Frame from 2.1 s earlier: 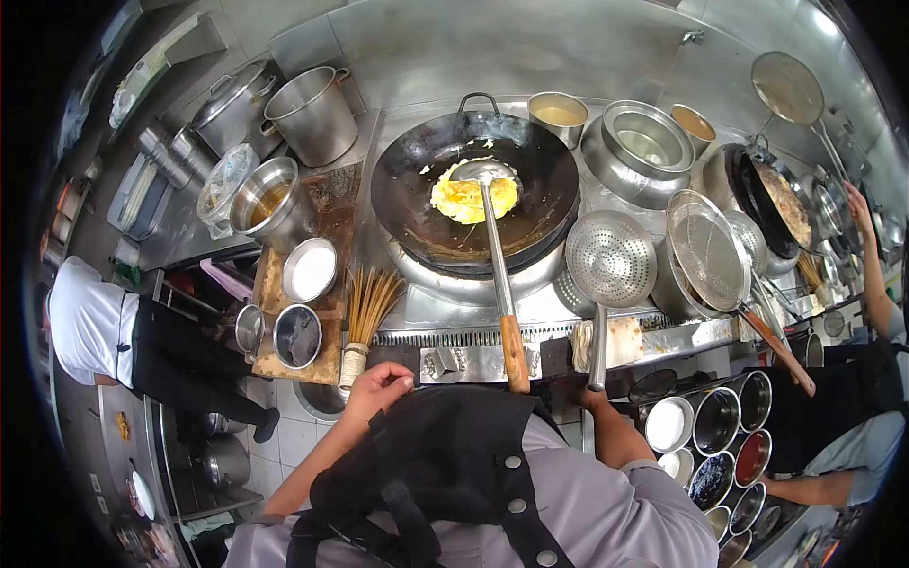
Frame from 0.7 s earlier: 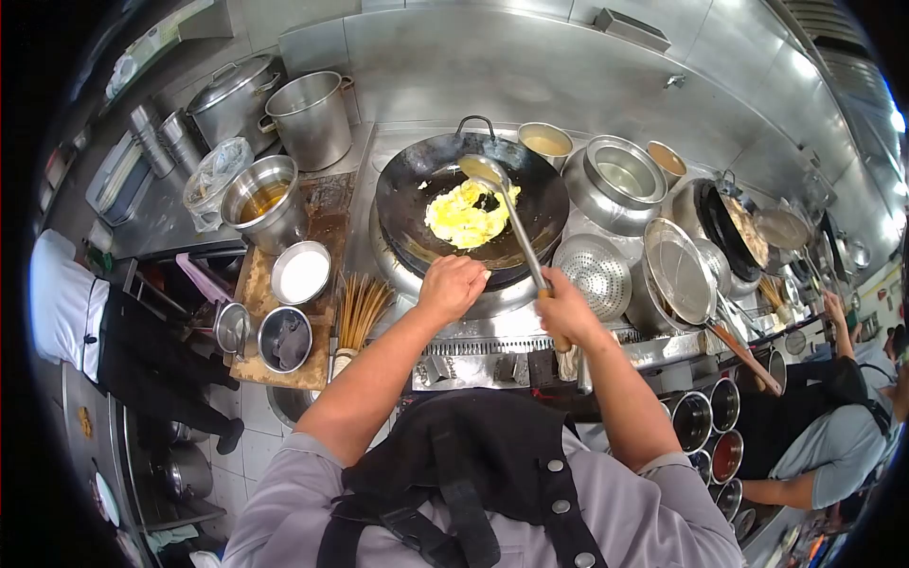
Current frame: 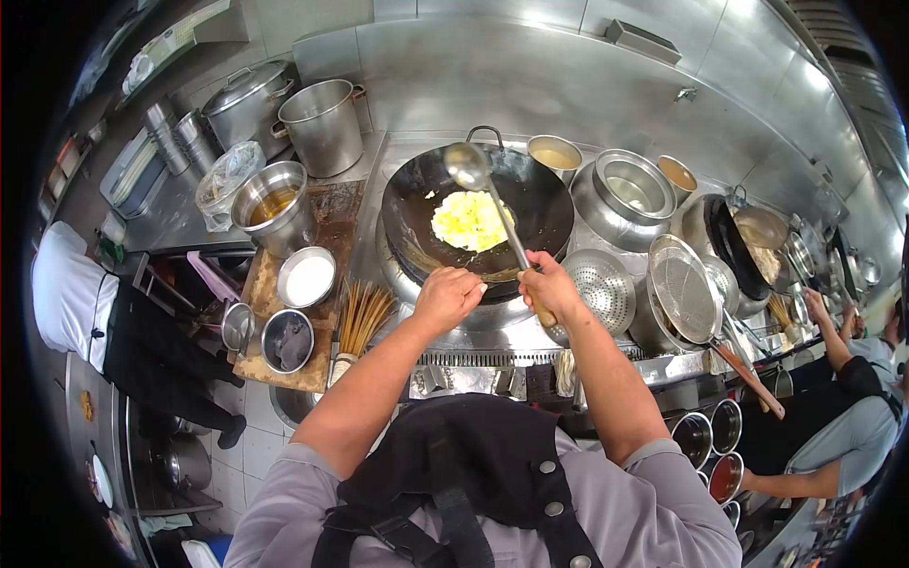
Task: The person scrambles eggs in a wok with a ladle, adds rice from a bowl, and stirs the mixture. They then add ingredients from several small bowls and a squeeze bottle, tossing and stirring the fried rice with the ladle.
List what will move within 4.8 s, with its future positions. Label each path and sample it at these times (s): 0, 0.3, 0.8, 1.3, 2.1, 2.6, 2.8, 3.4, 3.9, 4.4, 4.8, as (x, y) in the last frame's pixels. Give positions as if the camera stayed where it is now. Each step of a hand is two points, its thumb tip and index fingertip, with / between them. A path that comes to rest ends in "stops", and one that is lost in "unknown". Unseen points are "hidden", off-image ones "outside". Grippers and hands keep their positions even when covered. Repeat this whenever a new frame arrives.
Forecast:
large black wok: (477, 210) (473, 211) (475, 209) (472, 208) (473, 213) (475, 211) (476, 210) (479, 213) (472, 251) (469, 253) (472, 237)
long steel ladle with wooden handle: (508, 227) (535, 267) (538, 274) (534, 270) (502, 240) (541, 268) (516, 246) (515, 287) (533, 277) stops
left hand: (485, 283)/(477, 285) (482, 284)/(476, 283) (483, 284)/(476, 285) (482, 284)/(476, 284) (483, 285)/(474, 286) (481, 284)/(475, 284) (482, 284)/(474, 286) (483, 285)/(475, 288) (485, 356)/(469, 361) (477, 367)/(459, 374) (484, 340)/(462, 347)
right hand: (520, 272)/(523, 252) (580, 328)/(573, 304) (577, 335)/(573, 309) (572, 330)/(570, 302) (532, 289)/(531, 264) (586, 333)/(580, 306) (539, 304)/(539, 279) (561, 349)/(553, 319) (573, 362)/(573, 326) (574, 365)/(576, 327) (571, 352)/(571, 318)

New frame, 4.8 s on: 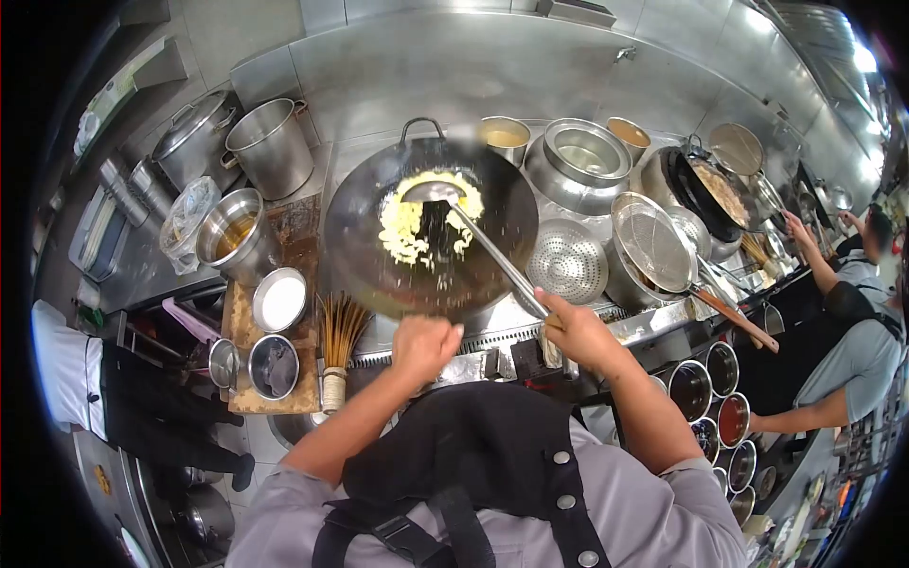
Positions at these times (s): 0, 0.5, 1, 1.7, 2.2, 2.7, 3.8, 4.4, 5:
large black wok: (430, 227) (432, 202) (432, 203) (436, 215) (435, 225) (433, 223) (436, 207) (437, 210) (442, 314)
long steel ladle with wooden handle: (497, 256) (534, 245) (464, 255) (516, 283) (534, 293) (518, 304) (572, 344) stops
left hand: (460, 326)/(440, 337) (448, 270)/(438, 276) (448, 270)/(437, 276) (462, 279)/(450, 287) (470, 297)/(455, 307) (452, 307)/(432, 318) (457, 269)/(442, 277) (459, 277)/(443, 286) (481, 452)/(468, 456)
right hand: (549, 322)/(541, 289) (596, 295)/(581, 266) (503, 300)/(493, 285) (604, 327)/(582, 302) (621, 346)/(602, 317) (601, 372)/(586, 338) (568, 404)/(574, 390) (537, 404)/(548, 388) (542, 541)/(548, 545)

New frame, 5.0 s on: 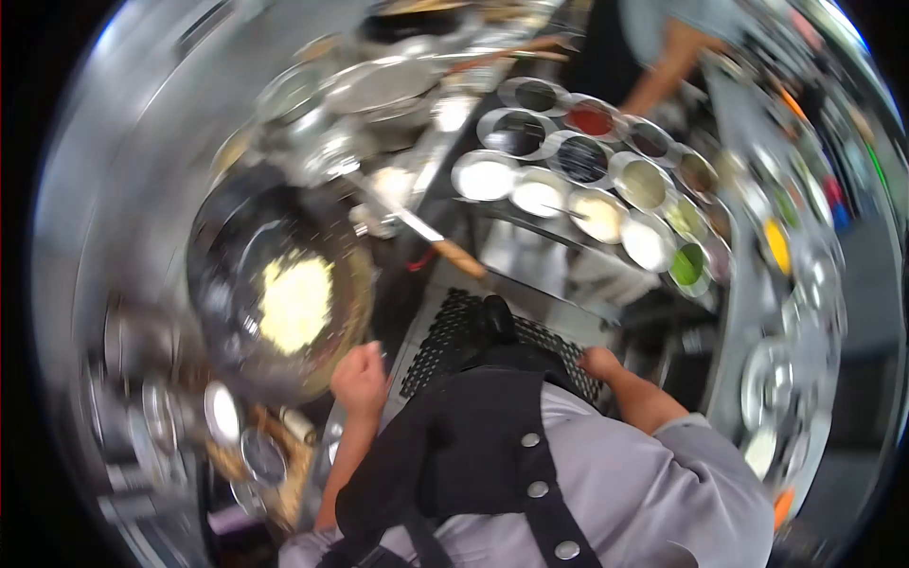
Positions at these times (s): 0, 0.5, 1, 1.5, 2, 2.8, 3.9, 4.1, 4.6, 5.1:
large black wok: (281, 291) (285, 283) (285, 283) (285, 283) (285, 283) (285, 283) (285, 283) (285, 283) (291, 296) (234, 249)
long steel ladle with wooden handle: (398, 210) (398, 210) (398, 210) (398, 210) (398, 210) (398, 210) (398, 210) (398, 210) (398, 210) (364, 177)
small steel bowl for diced meat: hidden (787, 395) (780, 388) (821, 378) (701, 183) (354, 250) (820, 406) (820, 406) hidden hidden
left hand: (372, 342)/(373, 357) (534, 327)/(529, 319) (718, 384)/(706, 381) (671, 373)/(655, 380) (492, 438)/(468, 449) (361, 447)/(349, 456) (608, 338)/(589, 345) (560, 340)/(543, 349) (385, 330)/(367, 332) (246, 281)/(242, 296)
right hand: (575, 361)/(586, 359) (640, 440)/(642, 432) (792, 410)/(792, 415) (820, 406)/(826, 390) (726, 257)/(758, 192) (393, 258)/(372, 202) (703, 336)/(696, 326) (643, 372)/(629, 369) (507, 291)/(497, 265) (401, 236)/(394, 199)

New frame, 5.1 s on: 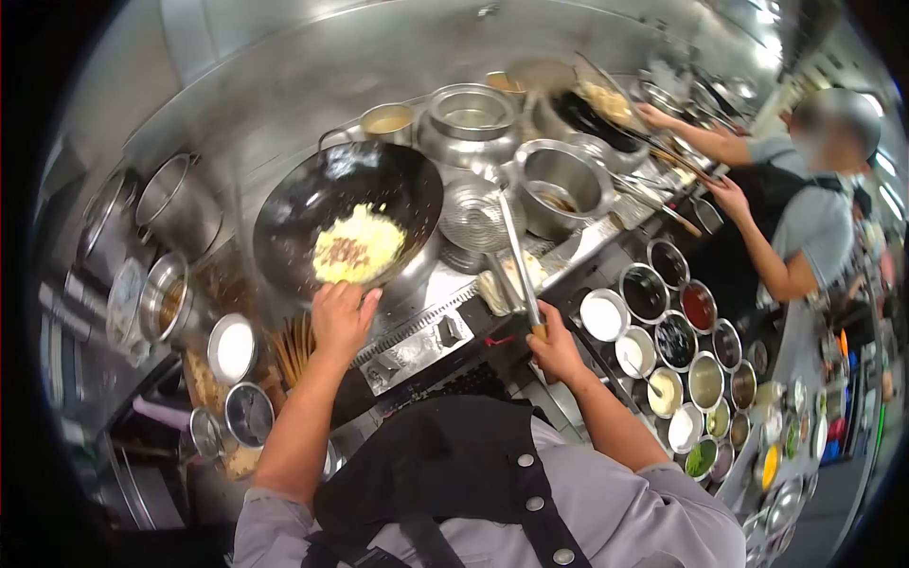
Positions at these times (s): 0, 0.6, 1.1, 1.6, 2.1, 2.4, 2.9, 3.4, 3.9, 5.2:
large black wok: (349, 222) (339, 203) (341, 209) (338, 201) (337, 202) (336, 201) (337, 199) (344, 226) (344, 233) (426, 318)
long steel ladle with wooden handle: (517, 256) (418, 227) (413, 222) (437, 201) (381, 215) (377, 232) (372, 231) (408, 225) (412, 228) (507, 280)
left hand: (379, 288)/(364, 297) (388, 256)/(374, 274) (391, 262)/(377, 279) (373, 253)/(364, 258) (365, 256)/(360, 256) (365, 256)/(361, 256) (365, 255)/(360, 262) (401, 305)/(389, 323) (404, 321)/(389, 337) (484, 412)/(475, 409)
right hand: (531, 336)/(541, 301) (489, 270)/(470, 244) (482, 262)/(463, 233) (500, 227)/(476, 203) (408, 243)/(403, 228) (408, 267)/(403, 245) (415, 255)/(400, 231) (476, 269)/(455, 239) (477, 281)/(463, 250) (594, 464)/(600, 447)

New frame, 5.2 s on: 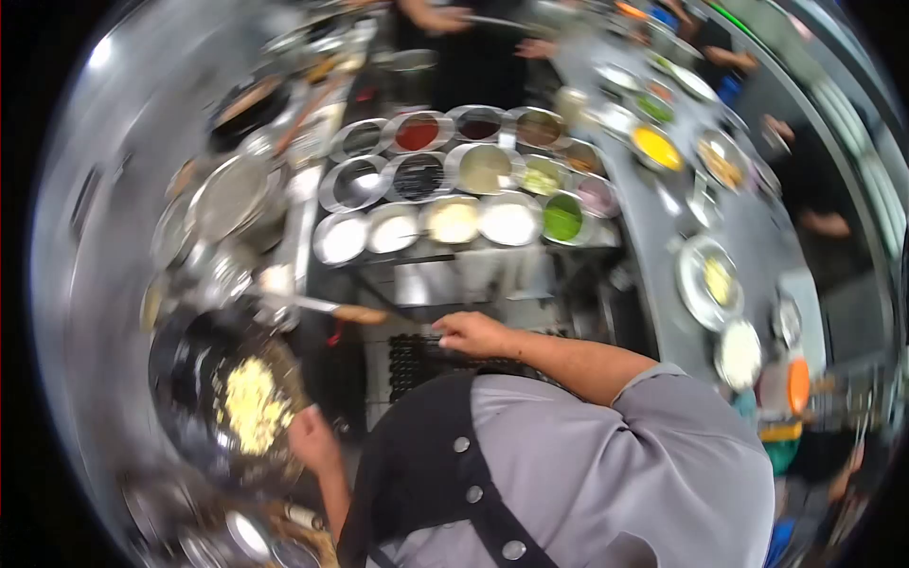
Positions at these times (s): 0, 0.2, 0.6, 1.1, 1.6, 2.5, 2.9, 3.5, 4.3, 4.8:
steel bowl for white rice: (739, 355) (739, 355) (739, 355) (736, 357) (667, 313) (337, 323) (329, 315) (326, 306) (344, 288) (320, 328)
small metal seasoning spoon: hidden hidden hidden hidden hidden (407, 232) (399, 214) (406, 222) (381, 197) (346, 235)
left hand: (313, 405)/(312, 409) (347, 372)/(338, 364) (626, 288)/(617, 288) (712, 324)/(704, 326) (642, 302)/(635, 302) (322, 370)/(322, 374) (323, 362)/(323, 361) (317, 349)/(317, 354) (331, 323)/(330, 331) (315, 371)/(315, 374)
right hand: (444, 340)/(436, 322) (549, 345)/(542, 331) (721, 337)/(724, 323) (744, 387)/(747, 379) (694, 333)/(693, 321) (425, 233)/(427, 226) (410, 205)/(410, 205) (425, 199)/(424, 203) (406, 179)/(402, 183) (358, 212)/(357, 219)

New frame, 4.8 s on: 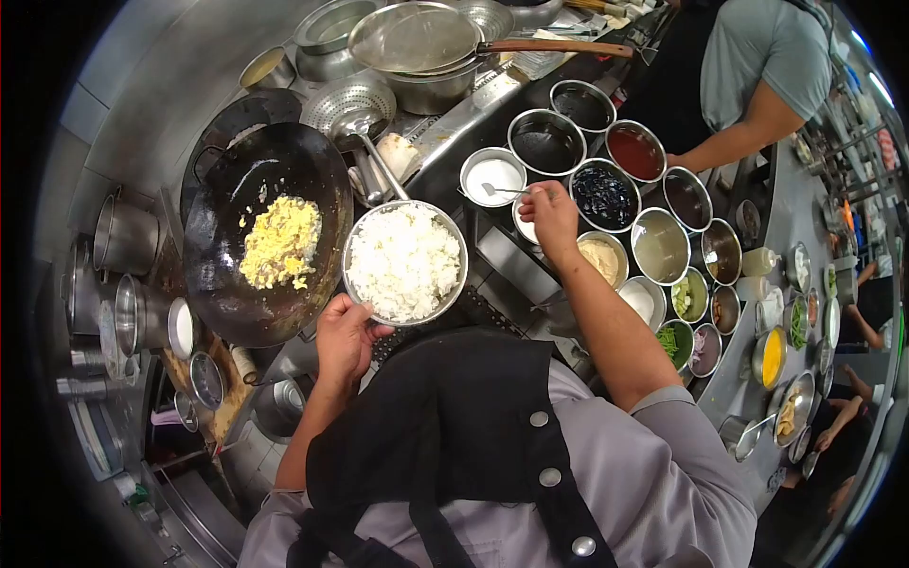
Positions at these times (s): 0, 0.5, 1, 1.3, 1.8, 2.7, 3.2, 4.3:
steel bowl for white rice: (405, 263) (399, 262) (401, 260) (405, 259) (468, 230) (469, 246) (464, 250) (232, 212)
small metal seasoning spoon: (504, 190) (504, 191) (510, 191) (514, 190) (622, 262) (613, 278) (612, 277) (530, 225)
left hand: (366, 298)/(364, 303) (361, 299)/(359, 302) (363, 295)/(360, 301) (367, 293)/(362, 299) (420, 256)/(414, 261) (424, 270)/(416, 275) (419, 274)/(412, 281) (215, 247)/(213, 249)

